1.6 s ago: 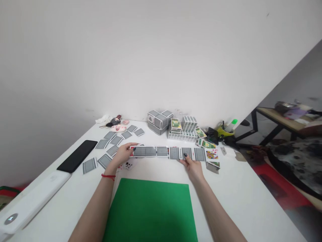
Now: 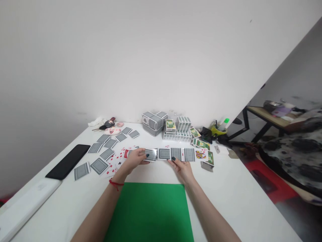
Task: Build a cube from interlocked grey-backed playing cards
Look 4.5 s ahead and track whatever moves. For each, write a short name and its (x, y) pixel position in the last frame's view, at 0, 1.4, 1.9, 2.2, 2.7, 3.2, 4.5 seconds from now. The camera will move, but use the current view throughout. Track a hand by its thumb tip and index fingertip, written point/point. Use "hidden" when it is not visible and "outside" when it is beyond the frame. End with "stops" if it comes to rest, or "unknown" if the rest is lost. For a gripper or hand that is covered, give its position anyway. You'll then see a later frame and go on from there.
card strip with queen end: (183, 155) (167, 160) (166, 166) (149, 148) (139, 144) (132, 143) (142, 149)
grey-backed playing card: (150, 155) hidden (148, 163) (148, 163) (148, 163) (135, 168) (167, 154)
left hand: (150, 156)/(150, 152) (160, 170)/(158, 168) (169, 173)/(168, 177) (152, 152)/(151, 153) (145, 150)/(144, 147) (139, 149)/(136, 149) (148, 154)/(144, 156)
right hand: (174, 159)/(174, 154) (170, 162)/(168, 157) (170, 161)/(166, 164) (164, 160)/(162, 160) (151, 168)/(152, 163) (134, 176)/(141, 163) (170, 154)/(168, 150)

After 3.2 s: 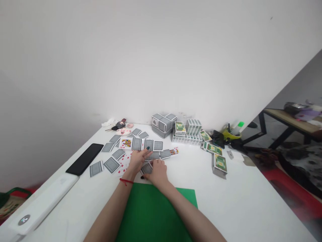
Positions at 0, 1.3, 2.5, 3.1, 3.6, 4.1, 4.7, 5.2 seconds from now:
card strip with queen end: (142, 145) (152, 150) (151, 151) (155, 153) (158, 153) (162, 152) (176, 153) (175, 153)
grey-backed playing card: (146, 169) (178, 157) (175, 157) (175, 158) (178, 159) (181, 155) (195, 150) (195, 148)
left hand: (149, 150)/(146, 150) (157, 156)/(154, 158) (158, 156)/(156, 157) (160, 158)/(160, 158) (152, 152)/(153, 152) (151, 153)/(149, 150) (160, 160)/(159, 162) (159, 160)/(158, 165)
right hand: (144, 177)/(151, 165) (179, 157)/(178, 153) (177, 158)/(175, 155) (175, 159)/(173, 156) (177, 159)/(176, 155) (180, 157)/(180, 153) (186, 154)/(187, 156) (185, 155)/(188, 158)

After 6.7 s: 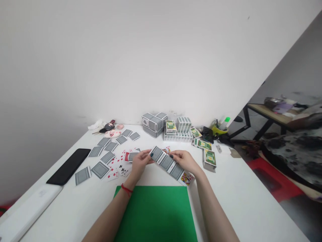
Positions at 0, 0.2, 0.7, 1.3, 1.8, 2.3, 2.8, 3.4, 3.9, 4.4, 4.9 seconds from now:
card strip with king and red end: (134, 156) (134, 156) (151, 155) (150, 155) (148, 150) stops
card strip with queen end: (174, 167) (172, 167) (181, 157) (177, 153) (185, 149) (189, 148) (198, 155) (177, 170) (176, 177) (175, 173) (170, 150)
grey-backed playing card: (156, 154) (156, 154) (182, 138) (192, 141) (203, 142) (206, 138) (196, 136) (161, 156) (160, 164) (158, 171) (162, 161)
left hand: (153, 155)/(152, 151) (152, 154)/(152, 151) (129, 151)/(132, 147) (137, 154)/(131, 145) (131, 152)/(131, 149) (131, 153)/(135, 148) (131, 154)/(135, 148) (147, 153)/(150, 148) (156, 162)/(158, 158) (157, 166)/(158, 164) (158, 160)/(155, 158)
right hand: (172, 157)/(167, 156) (168, 159)/(164, 153) (183, 145)/(184, 142) (187, 146)/(189, 143) (196, 148)/(199, 146) (200, 146)/(202, 145) (201, 143)/(200, 139) (170, 159)/(168, 153) (167, 166)/(163, 154) (171, 155)/(170, 150) (172, 153)/(170, 156)

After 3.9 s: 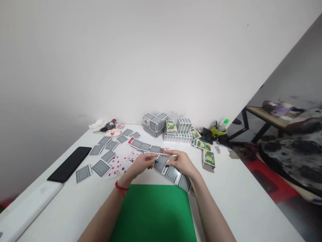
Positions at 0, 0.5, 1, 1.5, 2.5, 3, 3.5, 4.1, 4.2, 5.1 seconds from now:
card strip with king and red end: (149, 147) (149, 147) (149, 147) (149, 147) (156, 150) (158, 152) (165, 154) (155, 153) (152, 151) (147, 155)
card strip with queen end: (176, 176) (175, 172) (170, 149) (167, 149) (189, 154) (185, 159) (187, 159) (187, 162) (189, 160) (189, 150)
grey-backed playing card: (160, 163) (158, 170) (162, 160) (170, 169) (198, 169) (198, 172) (201, 171) (203, 172) (202, 174) (181, 158)
left hand: (157, 161)/(159, 157) (157, 165)/(158, 163) (159, 159)/(156, 157) (168, 168)/(166, 169) (136, 147)/(134, 148) (138, 154)/(134, 145) (162, 151)/(167, 146) (154, 148)/(157, 149) (151, 146)/(154, 148) (147, 149)/(151, 151)
right hand: (167, 165)/(164, 154) (171, 154)/(171, 150) (172, 153)/(171, 156) (170, 150)/(167, 149) (191, 153)/(186, 149) (187, 157)/(183, 157) (192, 157)/(186, 157) (192, 159)/(186, 159) (192, 157)/(188, 157) unknown

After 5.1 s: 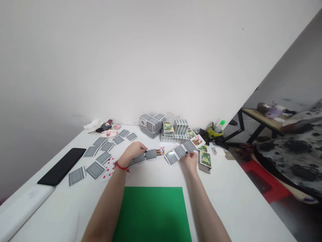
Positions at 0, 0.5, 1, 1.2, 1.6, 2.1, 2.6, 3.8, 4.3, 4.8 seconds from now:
card strip with king and red end: (144, 156) (142, 155) (142, 155) (142, 155) (143, 155) (143, 155) (144, 155) (136, 157) (137, 157) (136, 162)
card strip with queen end: (186, 151) (184, 146) (183, 148) (182, 148) (180, 142) (178, 138) (176, 142) (182, 146) (185, 154) (185, 154)
grey-backed playing card: (178, 160) (169, 153) (167, 152) (167, 152) (172, 157) (175, 155) (172, 160) (162, 153) (173, 154) (169, 158)
left hand: (144, 151)/(148, 152) (142, 150)/(147, 151) (142, 150)/(147, 151) (142, 150)/(147, 151) (143, 150)/(148, 152) (143, 150)/(148, 152) (145, 150)/(150, 152) (156, 153)/(159, 154) (154, 160)/(152, 148) (154, 157)/(151, 154)

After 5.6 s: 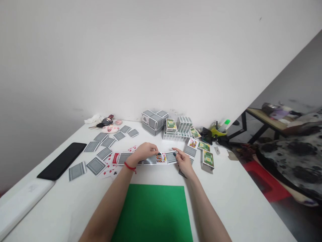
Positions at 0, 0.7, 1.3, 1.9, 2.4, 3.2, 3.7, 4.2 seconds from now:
card strip with king and red end: (140, 159) (146, 158) (149, 156) (152, 155) (151, 155) (152, 154) (145, 147) (146, 147)
left hand: (158, 152)/(158, 154) (154, 153)/(155, 155) (155, 153)/(157, 154) (158, 152)/(161, 155) (158, 152)/(161, 156) (157, 151)/(161, 154) (150, 144)/(154, 144) (151, 144)/(156, 144)
right hand: (175, 155)/(172, 149) (174, 155)/(176, 153) (172, 158)/(171, 157) (171, 157)/(170, 154) (171, 158)/(170, 155) (171, 158)/(173, 156) (175, 154)/(174, 153) (174, 155)/(173, 153)

